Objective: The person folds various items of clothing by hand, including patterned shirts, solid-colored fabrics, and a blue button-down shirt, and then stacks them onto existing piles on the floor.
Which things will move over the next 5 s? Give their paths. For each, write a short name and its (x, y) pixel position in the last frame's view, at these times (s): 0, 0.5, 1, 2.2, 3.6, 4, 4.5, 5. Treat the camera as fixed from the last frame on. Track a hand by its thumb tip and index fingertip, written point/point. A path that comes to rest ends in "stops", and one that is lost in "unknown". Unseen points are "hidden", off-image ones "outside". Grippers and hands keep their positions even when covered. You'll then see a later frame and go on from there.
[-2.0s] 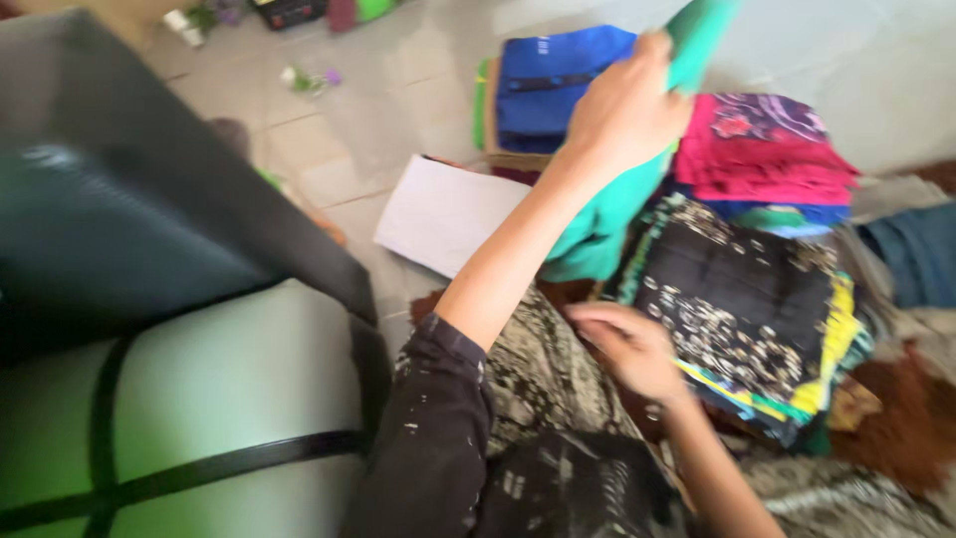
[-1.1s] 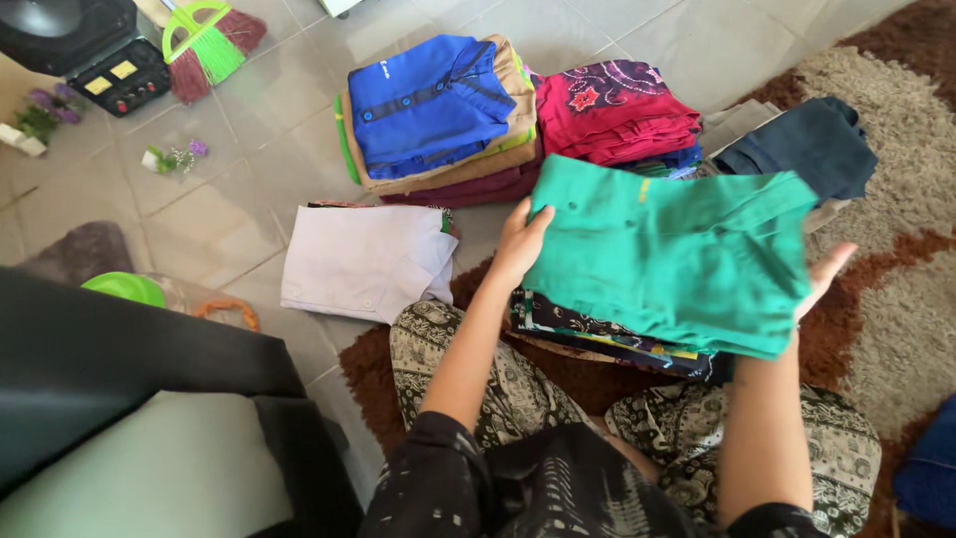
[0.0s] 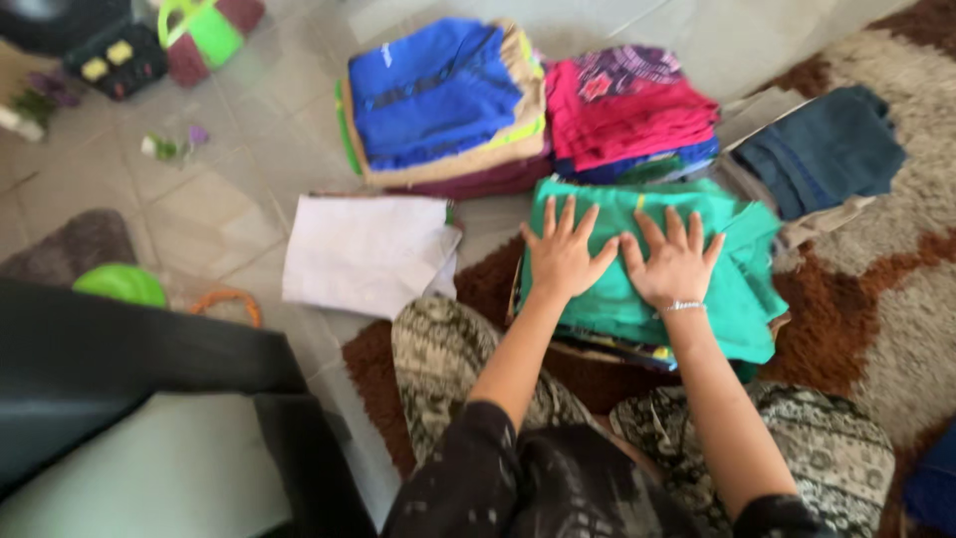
white folded shirt: (372, 254) (372, 254) (372, 254) (682, 142) (659, 251) stops
left hand: (614, 240)/(592, 200) (542, 234)/(527, 208) (303, 265)/(268, 256) (698, 59)/(681, 46) (616, 214)/(599, 186) (595, 209)/(571, 180) (331, 266)/(293, 255) (318, 255)/(299, 250)
right hand: (621, 237)/(637, 209) (606, 229)/(620, 205) (556, 252)/(573, 223) (513, 241)/(496, 203) (622, 227)/(627, 198) (623, 223)/(631, 198) (659, 242)/(663, 222) (653, 241)/(659, 223)

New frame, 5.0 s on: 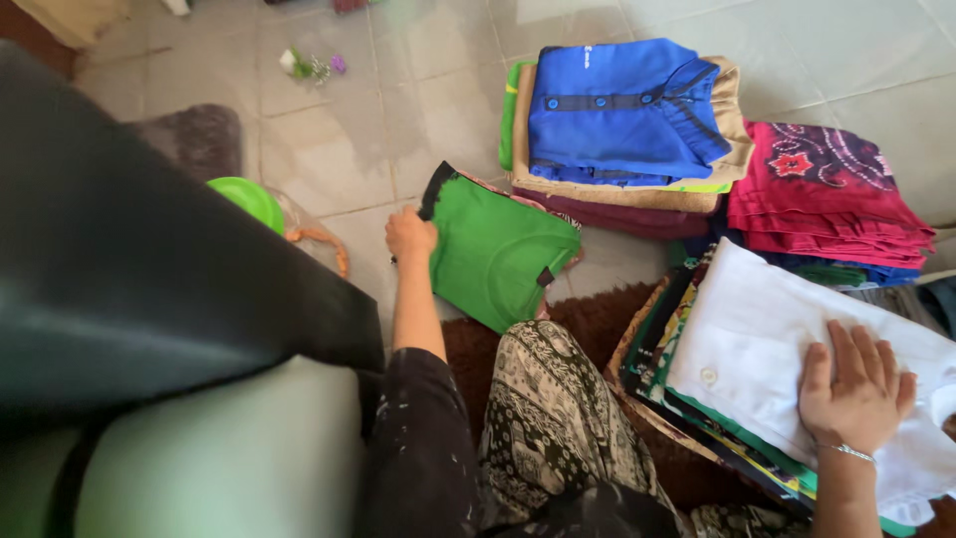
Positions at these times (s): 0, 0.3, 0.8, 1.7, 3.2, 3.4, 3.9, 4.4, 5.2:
green T-shirt with black hem: (496, 248) (523, 255) (831, 214) (918, 360) (831, 375) stops
left hand: (431, 223)/(414, 211) (488, 220)/(478, 216) (822, 177)/(807, 156) (768, 281)/(754, 277) (797, 334)/(798, 292) (797, 331)/(796, 289) (794, 317)/(778, 279) (786, 338)/(777, 290) (784, 334)/(775, 289)
right hand: (822, 362)/(833, 343) (817, 357)/(832, 343) (713, 400)/(708, 386) outside (820, 342)/(845, 315) (819, 339)/(842, 311) (808, 322)/(822, 300) (802, 344)/(822, 322) (802, 343)/(818, 320)

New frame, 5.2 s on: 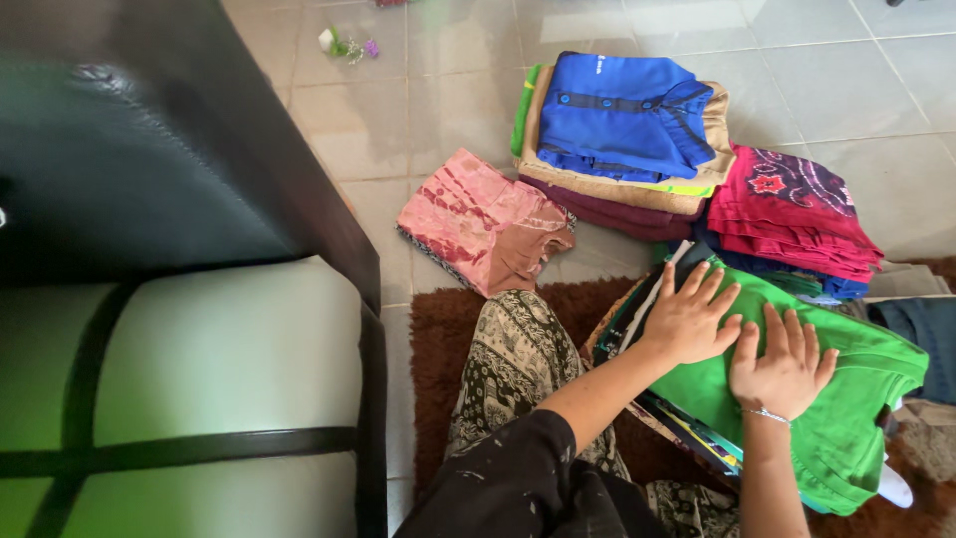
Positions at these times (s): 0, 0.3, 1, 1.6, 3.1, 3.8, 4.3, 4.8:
pink and brown patterned shirt: (485, 223) (485, 223) (495, 238) (506, 239) (793, 364) (788, 362) (786, 378) (786, 378)
left hand: (737, 322)/(732, 283) (705, 297)/(704, 277) (435, 198)/(415, 186) (484, 195)/(479, 190) (713, 308)/(697, 278) (771, 318)/(783, 271) (754, 319)/(745, 279) (695, 345)/(719, 303)
right hand: (751, 329)/(767, 312) (751, 328)/(766, 316) (773, 336)/(779, 325) (773, 339)/(779, 328) (908, 411)/(930, 369) (781, 305)/(819, 285) (778, 316)/(804, 299) (775, 317)/(800, 303)

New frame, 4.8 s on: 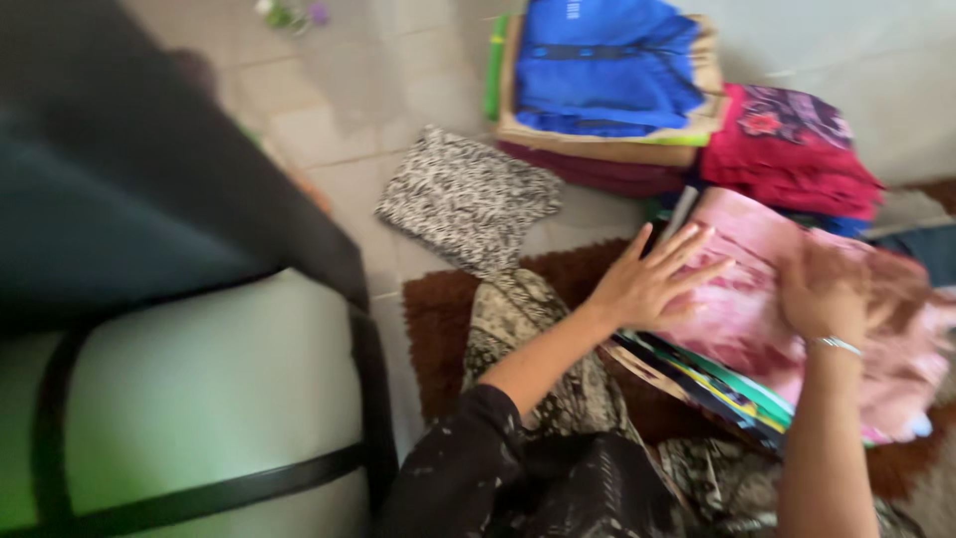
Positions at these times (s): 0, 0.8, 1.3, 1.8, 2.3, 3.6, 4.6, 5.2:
black and white patterned garment: (468, 202) (477, 222) (487, 212) (648, 167) outside (851, 340) stops
left hand: (700, 301)/(722, 253) (426, 203)/(394, 186) (456, 190)/(448, 181) (669, 136)/(652, 93) outside (836, 268)/(826, 185) (817, 286)/(815, 238) (817, 288)/(816, 239)
right hand: (779, 258)/(803, 241) (661, 243)/(676, 220) (665, 251)/(681, 229) (550, 327)/(543, 310) outside (951, 330)/outside (832, 293)/(862, 269) (838, 298)/(866, 279)

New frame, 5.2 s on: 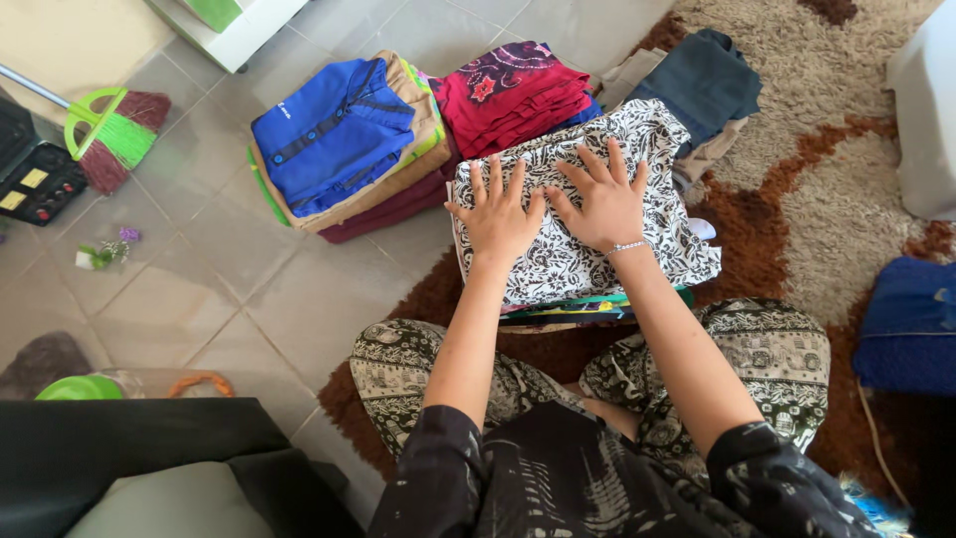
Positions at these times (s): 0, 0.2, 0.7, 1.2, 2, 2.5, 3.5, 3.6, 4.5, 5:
bundle of blue and beige trousers: (692, 93) (692, 93) (692, 93) (692, 93) (680, 93) outside (596, 186) (591, 201) (579, 203) (568, 199)
left hand: (540, 193)/(519, 160) (538, 193)/(517, 159) (587, 159)/(556, 112) (620, 153)/(583, 136) (621, 156)/(585, 135) (615, 151)/(586, 121) (486, 161)/(515, 156) (472, 152)/(497, 146) (605, 185)/(561, 131) (600, 182)/(555, 128)
right hand: (548, 193)/(560, 166) (547, 192)/(558, 166) (689, 127)/(685, 120) (721, 123)/(716, 148) (684, 119)/(709, 100) outside (577, 246)/(594, 240) (581, 252)/(589, 262) (654, 226)/(726, 207) (615, 167)/(645, 133)

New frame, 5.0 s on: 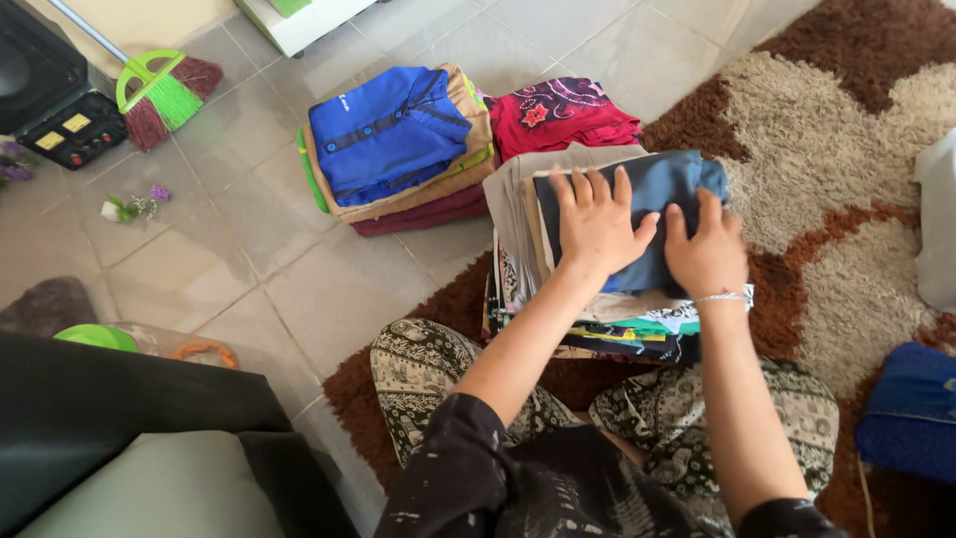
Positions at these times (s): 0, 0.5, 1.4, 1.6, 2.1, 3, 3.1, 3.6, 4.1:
left hand: (653, 217)/(620, 160) (632, 238)/(595, 180) (617, 212)/(588, 170) (608, 207)/(591, 169) (612, 217)/(590, 173) (638, 276)/(650, 205) (639, 271)/(650, 197) (634, 266)/(637, 176) (567, 194)/(530, 178)
right hand: (672, 206)/(704, 181) (613, 190)/(617, 170) (602, 175)/(610, 167) (605, 176)/(614, 167) (606, 171)/(622, 155) (635, 184)/(637, 198) (654, 192)/(654, 200) (675, 207)/(667, 190) (738, 177)/(723, 202)

